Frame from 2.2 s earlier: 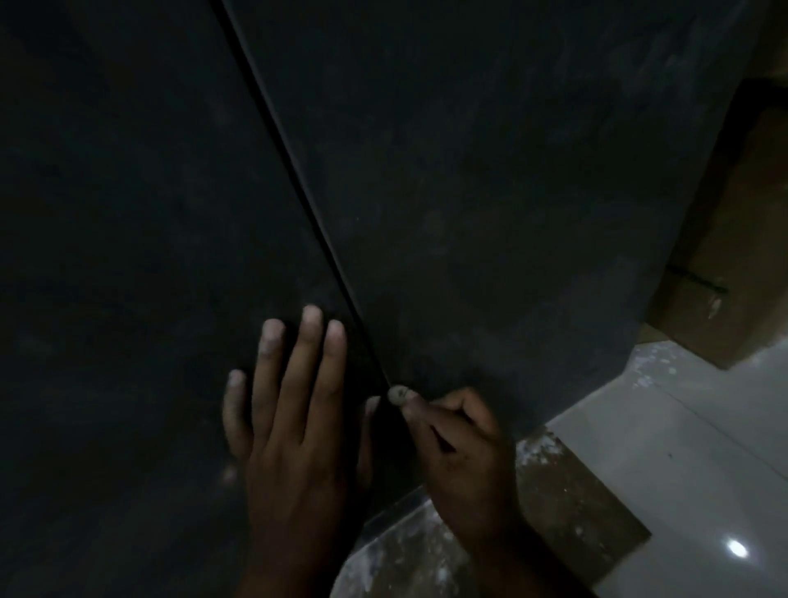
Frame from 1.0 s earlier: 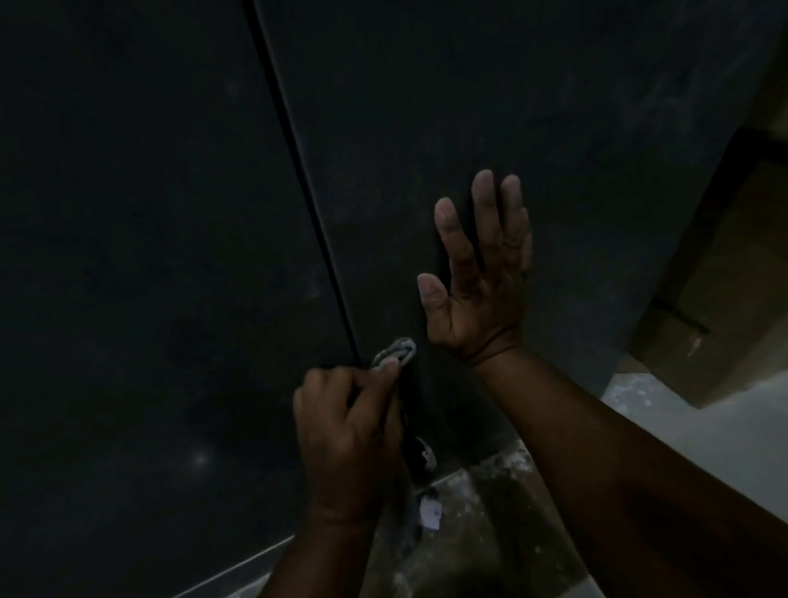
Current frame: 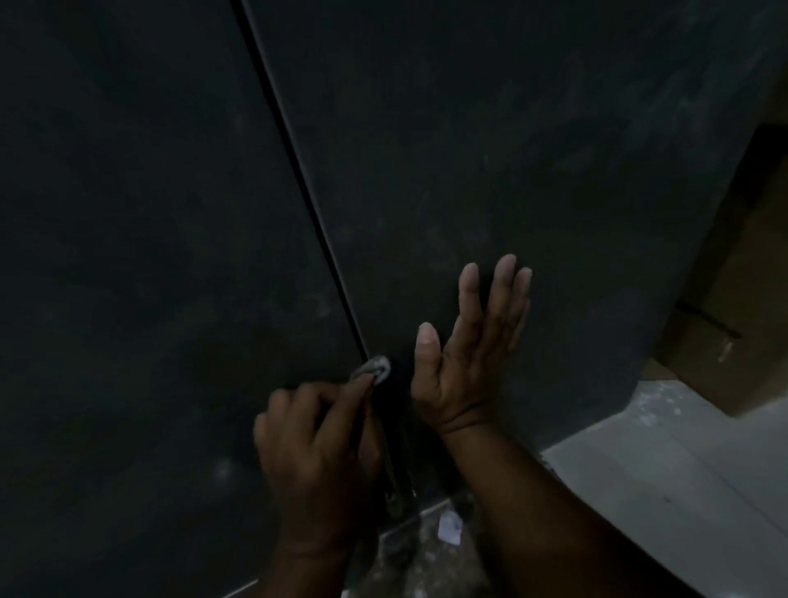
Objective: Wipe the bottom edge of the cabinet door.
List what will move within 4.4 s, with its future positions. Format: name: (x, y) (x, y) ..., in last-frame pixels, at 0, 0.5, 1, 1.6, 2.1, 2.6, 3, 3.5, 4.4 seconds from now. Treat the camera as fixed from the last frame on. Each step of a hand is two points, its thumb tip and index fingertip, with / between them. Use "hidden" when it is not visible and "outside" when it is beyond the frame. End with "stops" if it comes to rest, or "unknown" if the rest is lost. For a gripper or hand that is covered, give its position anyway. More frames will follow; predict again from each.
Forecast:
small gray and green cloth: (376, 374) (341, 384) (266, 358) (263, 364) (330, 331) (258, 341) (178, 430) (85, 405) (145, 452)
left hand: (353, 397)/(360, 381) (314, 412)/(323, 392) (234, 385)/(243, 369) (233, 399)/(241, 378) (300, 365)/(310, 339) (220, 375)/(231, 352) (127, 407)/(132, 383) (51, 452)/(49, 427) (112, 486)/(123, 463)
right hand: (428, 315)/(476, 260) (384, 317)/(428, 262) (322, 329)/(376, 275) (326, 346)/(375, 291) (372, 332)/(383, 281) (340, 342)/(384, 289) (270, 382)/(290, 326) (213, 388)/(238, 327) (204, 412)/(208, 353)

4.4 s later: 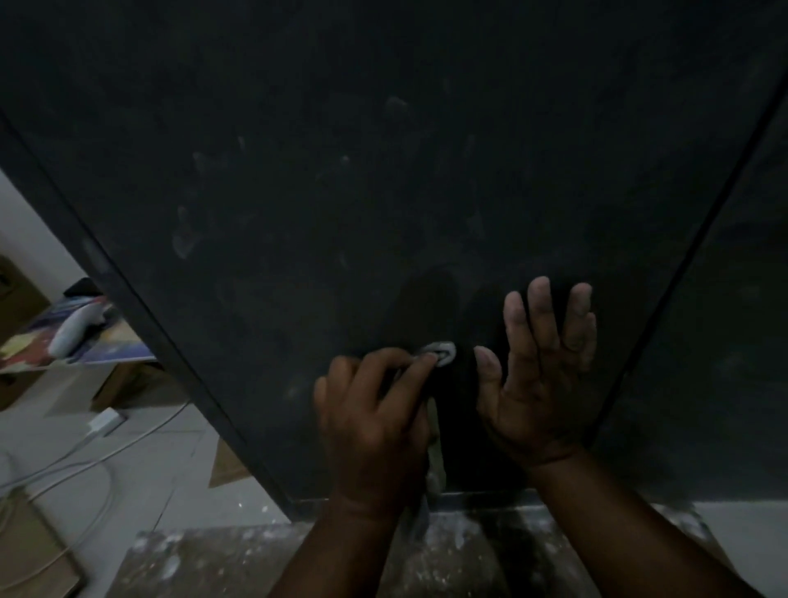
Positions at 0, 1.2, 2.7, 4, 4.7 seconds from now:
small gray and green cloth: (438, 356) (302, 374) (257, 407) (235, 419) (224, 415)
left hand: (408, 373)/(422, 359) (272, 340)/(270, 330) (236, 383)/(237, 372) (226, 409)/(216, 408) (139, 350)/(186, 332)
right hand: (484, 341)/(522, 292) (402, 358)/(406, 316) (308, 344)/(305, 298) (256, 460)/(276, 404) (225, 424)/(250, 423)

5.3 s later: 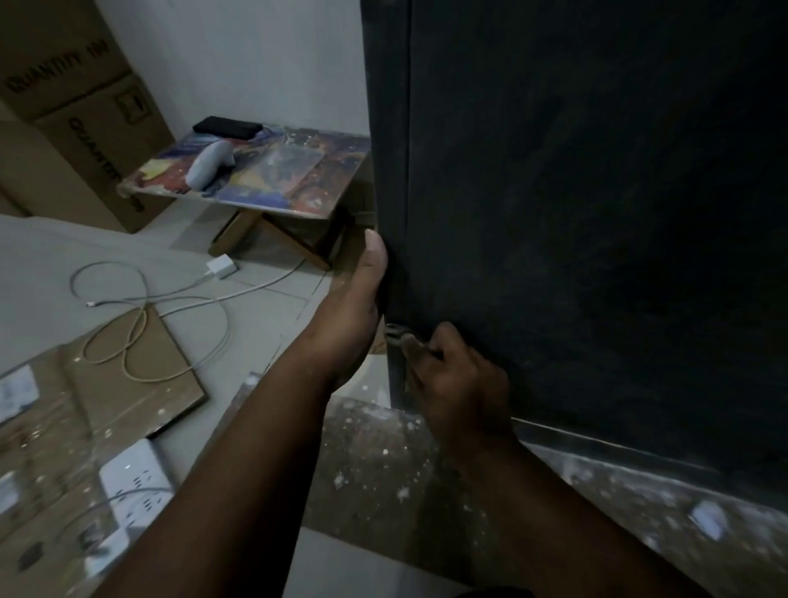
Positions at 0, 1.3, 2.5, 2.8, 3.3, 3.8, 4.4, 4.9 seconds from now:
small gray and green cloth: (398, 333) (398, 377) (440, 290) (453, 357) (433, 353) (425, 381) (432, 398) (414, 397)
left hand: (381, 231)/(416, 235) (382, 288)/(404, 284) (382, 286)/(397, 271) (386, 271)/(389, 230) (393, 273)/(389, 233) (393, 270)/(399, 239) (388, 291)/(387, 283) (389, 295)/(387, 283)
right hand: (407, 340)/(418, 349) (405, 379)/(416, 390) (460, 305)/(463, 315) (470, 367)/(469, 369) (448, 351)/(451, 360) (427, 412)/(441, 395) (438, 424)/(443, 406) (419, 422)/(430, 400)

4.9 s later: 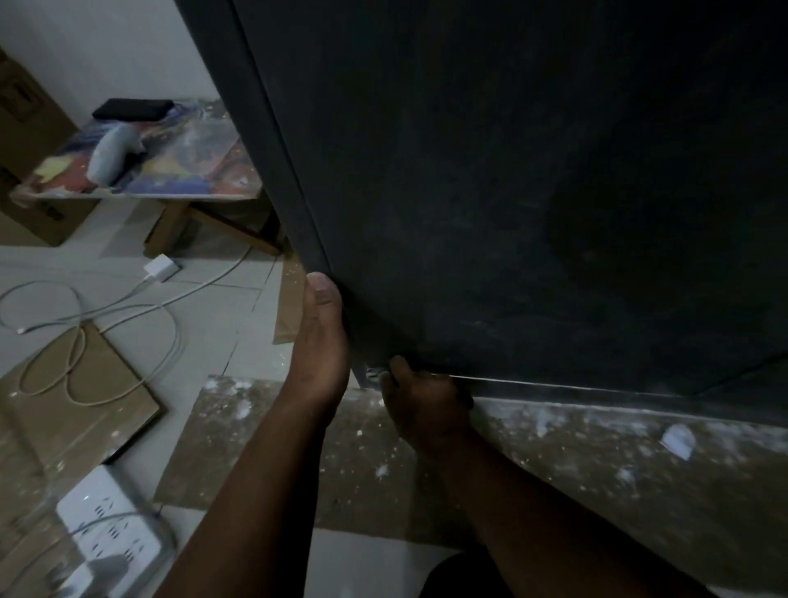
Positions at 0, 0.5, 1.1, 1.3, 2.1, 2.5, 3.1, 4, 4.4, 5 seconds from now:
small gray and green cloth: (377, 375) (399, 318) (407, 302) (440, 313) (489, 246) (479, 343) (519, 346) (552, 278) (630, 352) (633, 355)
left hand: (311, 274)/(320, 260) (323, 275)/(322, 263) (399, 295)/(319, 247) (401, 277)/(340, 214) (425, 272)/(387, 211) (434, 278)/(391, 222) (453, 278)/(406, 222) (492, 278)/(472, 210) (603, 351)/(578, 325) (622, 318)/(624, 296)
right hand: (386, 398)/(394, 375) (411, 331)/(429, 347) (420, 312)/(431, 322) (465, 326)/(459, 315) (513, 269)/(520, 249) (498, 347)/(496, 353) (545, 353)/(532, 354) (598, 290)/(566, 298) (648, 343)/(648, 331) outside

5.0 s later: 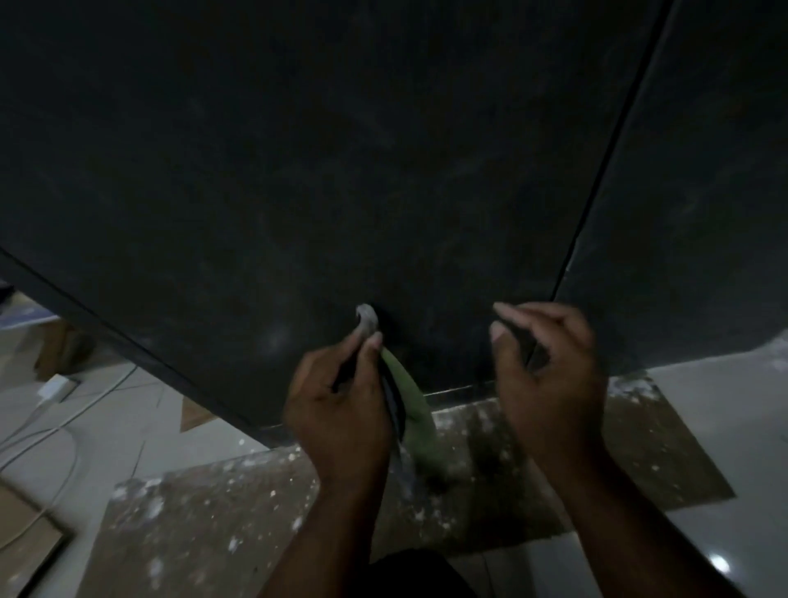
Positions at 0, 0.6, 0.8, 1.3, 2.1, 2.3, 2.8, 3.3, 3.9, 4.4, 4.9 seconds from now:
small gray and green cloth: (387, 364) (410, 363) (424, 389) (434, 385) (436, 408) (449, 378) (457, 394) (466, 389) (491, 383) (503, 370) (527, 365)
left hand: (376, 339)/(366, 323) (395, 353)/(393, 349) (410, 377)/(412, 368) (413, 372)/(415, 361) (417, 408)/(423, 383) (428, 366)/(430, 350) (444, 376)/(444, 369) (446, 382)/(450, 366) (477, 376)/(483, 359) (482, 356)/(486, 347) (514, 361)/(520, 347)
right hand: (497, 327)/(499, 306) (496, 304)/(539, 264) (494, 309)/(539, 264) (494, 313)/(541, 270) (490, 322)/(537, 280) (499, 325)/(535, 281) (548, 322)/(594, 283) (554, 323)/(584, 284) (553, 325)/(581, 288) (555, 328)/(579, 290) (558, 327)/(585, 292)

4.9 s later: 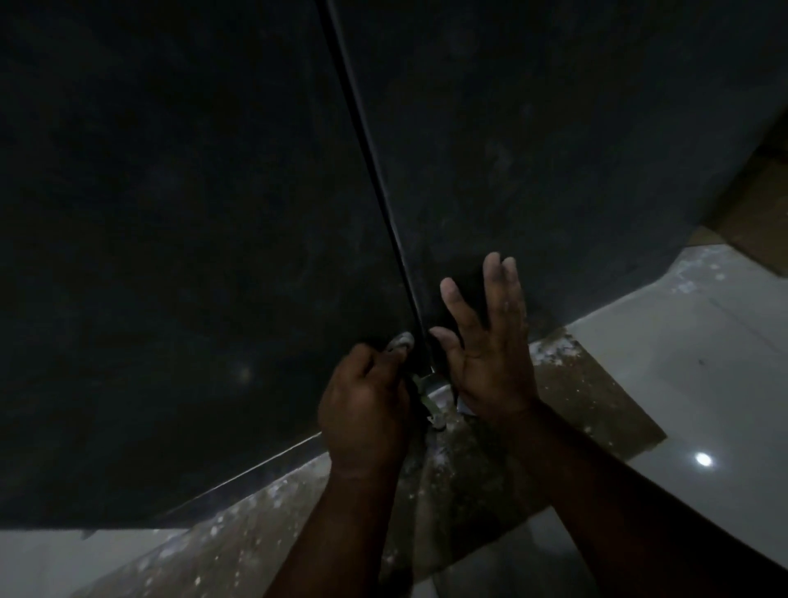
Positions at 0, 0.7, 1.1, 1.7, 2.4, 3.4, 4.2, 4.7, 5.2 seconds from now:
small gray and green cloth: (412, 374) (434, 391) (449, 337) (438, 294) (445, 344) (458, 351) (506, 287) (499, 301) (533, 277)
left hand: (399, 372)/(400, 356) (425, 380)/(428, 369) (443, 352)/(451, 337) (403, 251)/(374, 191) (398, 265)/(372, 199) (427, 299)/(416, 238) (477, 282)/(508, 209) (507, 280)/(549, 192) (561, 245)/(594, 165)
right hand: (436, 322)/(448, 278) (445, 324)/(454, 279) (463, 358)/(451, 341) (444, 307)/(457, 284) (452, 348)/(451, 341) (462, 345)/(467, 344) (494, 300)/(494, 289) (488, 316)/(485, 307) (524, 302)/(540, 281)

